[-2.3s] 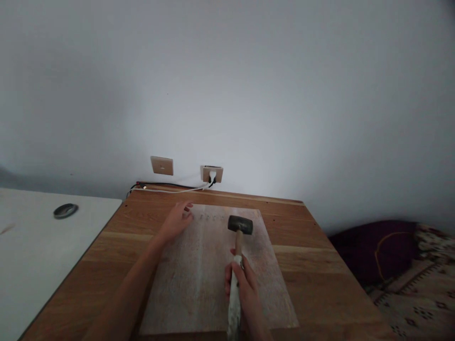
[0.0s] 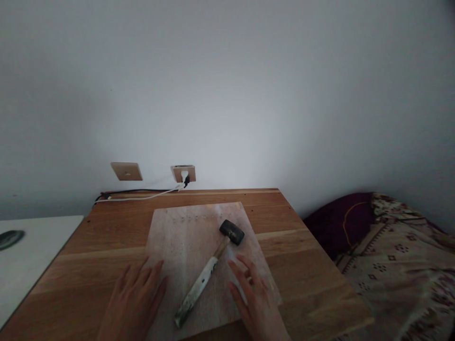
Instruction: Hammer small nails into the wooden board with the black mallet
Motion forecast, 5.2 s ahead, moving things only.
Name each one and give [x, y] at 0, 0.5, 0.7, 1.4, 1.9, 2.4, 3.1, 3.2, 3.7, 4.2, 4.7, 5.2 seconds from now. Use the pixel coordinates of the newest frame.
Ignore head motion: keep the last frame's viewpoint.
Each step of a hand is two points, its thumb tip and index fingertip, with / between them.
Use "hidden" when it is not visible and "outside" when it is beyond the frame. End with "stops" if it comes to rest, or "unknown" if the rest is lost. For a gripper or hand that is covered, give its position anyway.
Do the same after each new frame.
bunch of small nails: [196, 219] [196, 219] [196, 219] [196, 219] [196, 219] [196, 219] hidden hidden hidden hidden [190, 227] [184, 237]
left hand: [155, 288]/[164, 276] [169, 237]/[171, 226] [173, 221]/[180, 217] [180, 212]/[180, 215] [183, 220]/[182, 222] [177, 209]/[179, 214] [190, 219]/[191, 220] [190, 218]/[189, 221] [192, 216]/[190, 220] [201, 204]/[199, 214] [192, 219]/[196, 220] [204, 245]/[207, 245]
right hand: [234, 283]/[228, 261] [223, 273]/[219, 261] [231, 226]/[230, 223] [234, 195]/[228, 204] [215, 211]/[219, 210] [215, 209]/[218, 216] [214, 205]/[214, 215] [205, 213]/[209, 218] [222, 196]/[221, 206] [215, 211]/[223, 224] [211, 212]/[207, 207] [230, 242]/[228, 236]

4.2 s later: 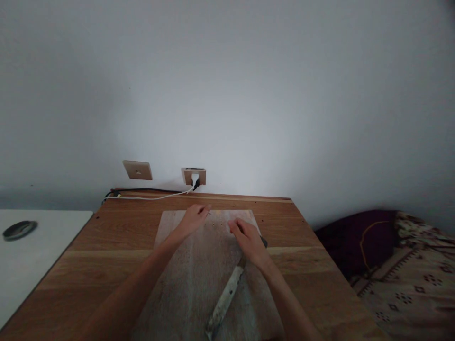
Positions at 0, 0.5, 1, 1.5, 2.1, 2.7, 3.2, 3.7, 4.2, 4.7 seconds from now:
black mallet with white handle: [237, 273] [237, 273] [237, 273] [237, 273] [237, 273] [237, 273] [237, 273] [237, 273] [240, 286] [261, 284]
pale wooden board: [209, 270] [209, 270] [209, 270] [209, 270] [206, 271] [134, 265] [170, 271] [198, 278] [202, 274] [202, 274]
bunch of small nails: hidden [199, 234] [192, 243] [185, 252] stops
left hand: [211, 209]/[208, 220] [201, 225]/[205, 227] [212, 254]/[215, 254] [192, 224]/[196, 226] [161, 326]/[171, 306] [20, 337]/[49, 308] [65, 340]/[87, 319] [151, 290]/[167, 271] [155, 264]/[163, 254] [162, 243]/[164, 248]
right hand: [227, 220]/[234, 235] [225, 223]/[219, 215] [242, 256]/[239, 248] [253, 273]/[249, 265] [262, 285]/[253, 269] [193, 282]/[190, 265] [228, 271]/[229, 263] [243, 286]/[242, 270] [226, 288]/[229, 292] [259, 288]/[262, 264]

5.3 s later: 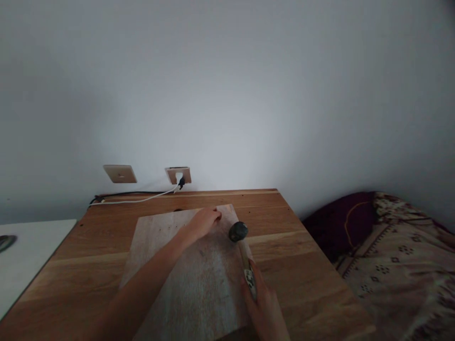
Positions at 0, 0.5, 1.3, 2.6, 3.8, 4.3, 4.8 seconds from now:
black mallet with white handle: [247, 268] [249, 269] [249, 268] [243, 250] [239, 252] [245, 260] [245, 259]
left hand: [216, 220]/[218, 224] [219, 220]/[224, 223] [220, 221]/[223, 215] [219, 222]/[224, 216] [216, 223]/[222, 210] [205, 254]/[210, 253] [209, 222]/[216, 222]
right hand: [247, 279]/[245, 260] [248, 277]/[246, 261] [247, 276]/[245, 263] [233, 245]/[232, 245] [229, 247]/[229, 249] [235, 256]/[236, 257] [236, 255]/[235, 256]

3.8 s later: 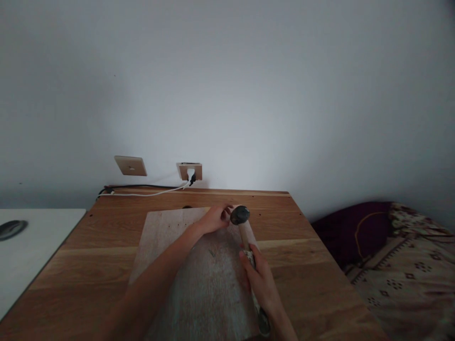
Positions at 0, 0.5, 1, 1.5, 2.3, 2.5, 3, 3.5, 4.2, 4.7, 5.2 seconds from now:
black mallet with white handle: [249, 255] [254, 264] [255, 264] [240, 254] [249, 277] [249, 277] [248, 277] [248, 276] [231, 259] [239, 274] [238, 274]
left hand: [225, 223]/[232, 210] [215, 255]/[220, 254] [219, 222]/[226, 222] [213, 222]/[220, 213] [208, 225]/[213, 221] [209, 220]/[213, 218] [210, 222]/[212, 222] [210, 223]/[211, 223] [189, 252]/[191, 248] [197, 223]/[200, 226] [202, 223]/[207, 226]
right hand: [241, 251]/[238, 251] [247, 260]/[245, 260] [248, 260]/[245, 259] [233, 254]/[231, 249] [244, 280]/[244, 271] [243, 281]/[243, 271] [242, 281]/[242, 271] [242, 279]/[241, 270] [222, 257]/[220, 255] [233, 277]/[234, 266] [233, 277]/[233, 266]

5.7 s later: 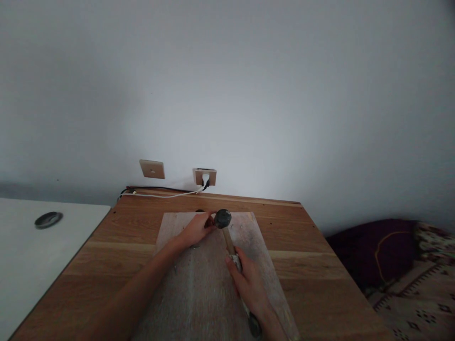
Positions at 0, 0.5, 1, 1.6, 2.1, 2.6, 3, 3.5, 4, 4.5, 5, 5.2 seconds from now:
black mallet with white handle: [235, 259] [235, 267] [244, 283] [244, 284] [243, 283] [237, 270] [225, 258] [226, 260] [245, 269] [237, 273] [222, 261] [214, 258]
left hand: [213, 227]/[218, 216] [188, 253]/[192, 249] [197, 238]/[200, 240] [203, 225]/[206, 231] [204, 228]/[209, 233] [205, 228]/[210, 220] [205, 228]/[210, 218] [196, 232]/[206, 221] [212, 271]/[214, 277] [195, 228]/[201, 228] [196, 228]/[203, 220] [185, 232]/[191, 226]
right hand: [226, 255]/[225, 251] [228, 265]/[227, 261] [240, 286]/[240, 275] [240, 286]/[240, 276] [240, 285]/[239, 275] [231, 273]/[227, 266] [218, 255]/[215, 252] [218, 258]/[218, 254] [237, 268]/[234, 262] [231, 274]/[228, 267] [215, 258]/[212, 257] [204, 256]/[204, 255]

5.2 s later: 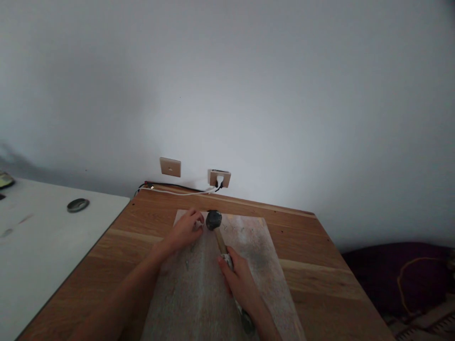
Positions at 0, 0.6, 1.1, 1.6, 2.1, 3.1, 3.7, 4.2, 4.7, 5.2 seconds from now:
black mallet with white handle: [226, 259] [237, 280] [235, 278] [221, 256] [226, 265] [234, 281] [234, 280] [215, 257] [226, 269] [238, 280]
left hand: [198, 230]/[203, 225] [196, 230]/[198, 233] [202, 226]/[207, 229] [198, 227]/[205, 216] [182, 264]/[184, 265] [194, 226]/[199, 226] [193, 227]/[196, 227] [193, 228]/[198, 217] [195, 229]/[196, 218] [195, 220]/[197, 226]
right hand: [217, 255]/[216, 255] [230, 280]/[231, 272] [229, 279]/[229, 270] [211, 254]/[211, 252] [217, 261]/[217, 261] [227, 283]/[227, 273] [227, 282]/[228, 273] [205, 255]/[204, 258] [223, 266]/[219, 263] [234, 281]/[230, 278]

